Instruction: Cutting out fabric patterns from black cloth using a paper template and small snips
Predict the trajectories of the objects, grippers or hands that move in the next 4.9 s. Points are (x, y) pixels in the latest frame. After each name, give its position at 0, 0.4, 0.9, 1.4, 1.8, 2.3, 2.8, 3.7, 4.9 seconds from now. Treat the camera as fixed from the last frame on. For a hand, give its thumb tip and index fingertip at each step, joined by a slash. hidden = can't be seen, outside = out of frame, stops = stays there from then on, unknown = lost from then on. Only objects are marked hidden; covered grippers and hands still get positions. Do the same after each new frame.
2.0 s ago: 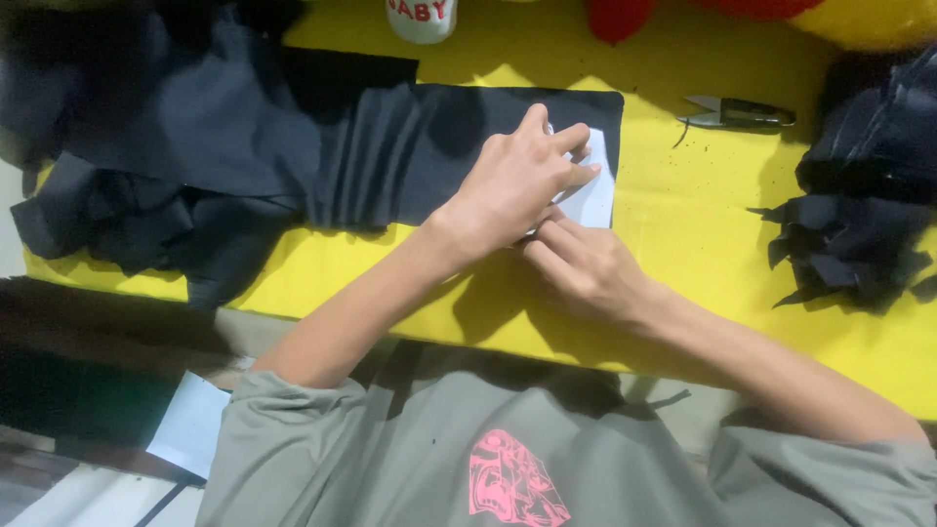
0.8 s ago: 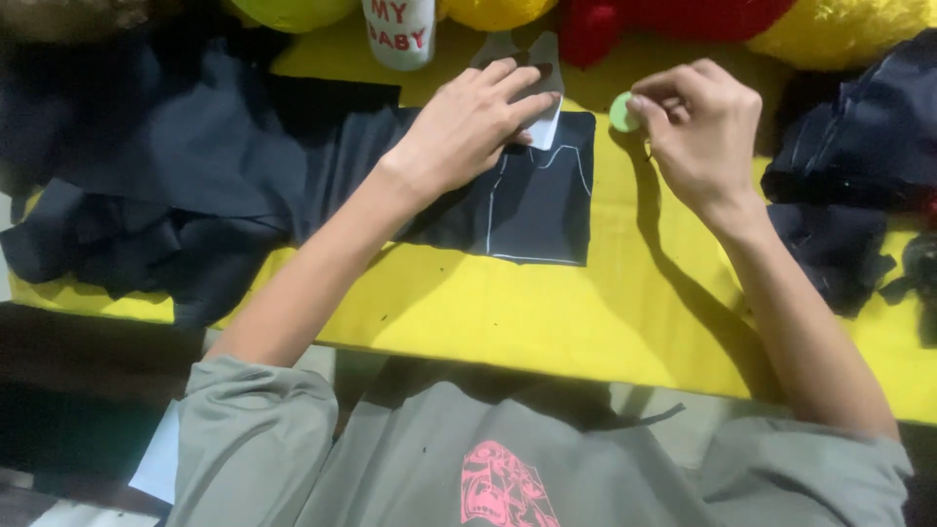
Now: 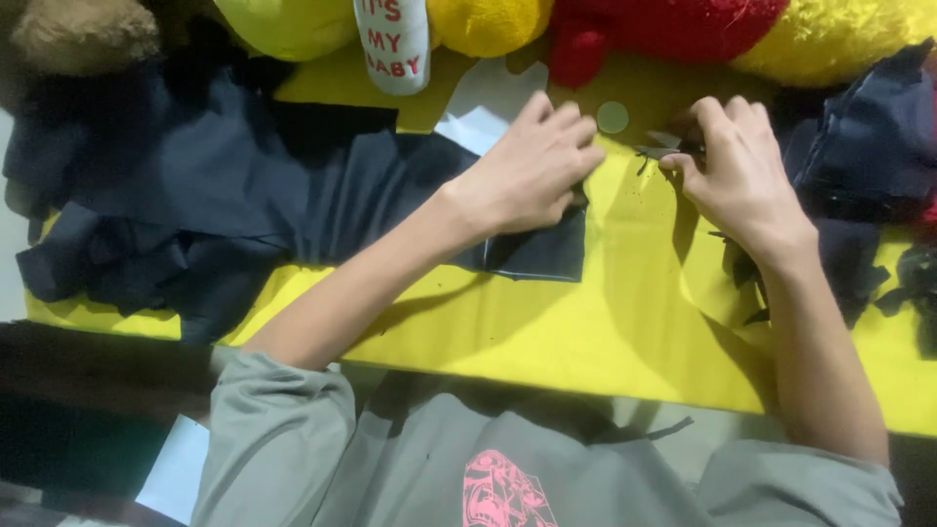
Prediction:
small black thread snips: (682, 146) (657, 164) (617, 204) (638, 192) (634, 192) (625, 204) (630, 194) (599, 204) (598, 208)
left hand: (562, 180)/(576, 166) (592, 178)/(596, 151) (577, 157)/(576, 137) (567, 172)/(570, 120) (558, 166)/(591, 176) (568, 189)/(587, 162) (575, 181)/(587, 169) (586, 213)/(605, 162) (589, 201)/(609, 157)
right hand: (672, 159)/(683, 130) (649, 144)/(639, 144) (580, 211)/(585, 210) (602, 194)/(603, 204) (602, 191)/(601, 201) (580, 202)/(592, 213) (612, 191)/(594, 199) (615, 201)/(591, 219) (612, 201)/(579, 241)

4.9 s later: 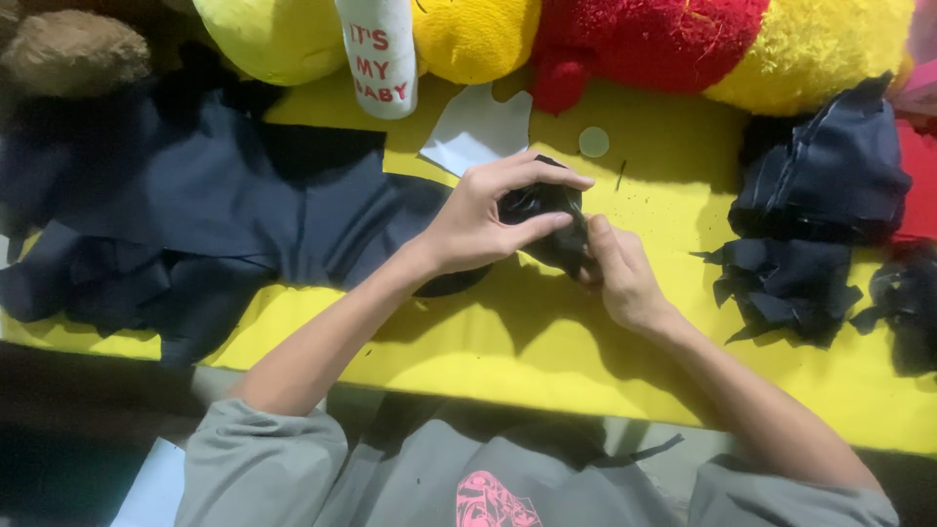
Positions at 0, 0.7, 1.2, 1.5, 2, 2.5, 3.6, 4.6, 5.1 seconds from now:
left hand: (571, 224)/(589, 182) (570, 230)/(587, 179) (576, 241)/(594, 189) (580, 245)/(598, 191) (565, 222)/(581, 159) (535, 192)/(560, 177) (555, 233)/(575, 190) (566, 248)/(587, 200) (556, 235)/(581, 199)
right hand: (595, 223)/(563, 262) (600, 220)/(562, 253) (597, 226)/(562, 262) (601, 227)/(567, 264) (602, 220)/(573, 268) (594, 219)/(575, 276) (589, 223)/(577, 279) (596, 230)/(568, 274) (599, 231)/(576, 275)

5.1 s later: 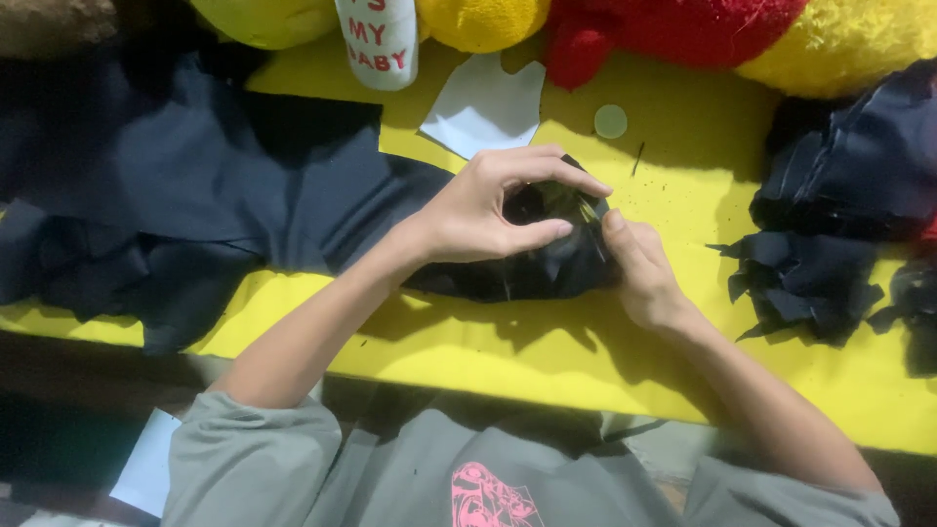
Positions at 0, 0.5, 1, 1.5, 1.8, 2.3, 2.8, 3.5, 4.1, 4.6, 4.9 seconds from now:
small black thread snips: (596, 222) (572, 239) (563, 249) (581, 225) (580, 222) (575, 223) (580, 234) (574, 238) stops
left hand: (569, 229)/(600, 191) (546, 276)/(592, 229) (547, 282)/(608, 181) (535, 207)/(559, 170) (553, 214)/(567, 199) (559, 228)/(581, 195) (561, 255)/(596, 214) (557, 267)/(595, 219) stops
right hand: (612, 220)/(585, 266) (583, 242)/(601, 296) (578, 246)/(591, 290) (592, 218)/(606, 266) (596, 213)/(594, 266) (590, 225)/(583, 274) (594, 232)/(600, 286) (587, 237)/(600, 289) (590, 240)/(598, 290) (588, 241)/(597, 293) (587, 241)/(588, 289)

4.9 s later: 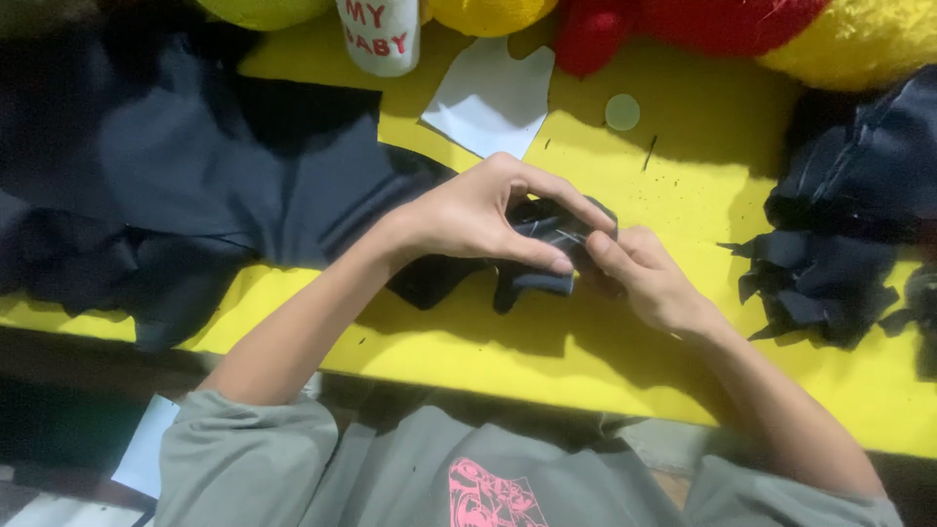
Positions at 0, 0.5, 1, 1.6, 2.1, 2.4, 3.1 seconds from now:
small black thread snips: (580, 239) (651, 204) (649, 217) (662, 201) (665, 197) (665, 198) (688, 185)
left hand: (567, 276)/(610, 221) (588, 229)/(630, 136) (563, 217)/(608, 70) (564, 239)/(606, 127) (564, 234)/(606, 155) (566, 199)/(609, 190) (577, 231)/(610, 188)
right hand: (595, 240)/(595, 288) (603, 214)/(611, 185) (603, 219)/(602, 213) (610, 207)/(611, 214) (619, 204)/(611, 221) (624, 202)/(611, 215) (667, 191)/(639, 175)

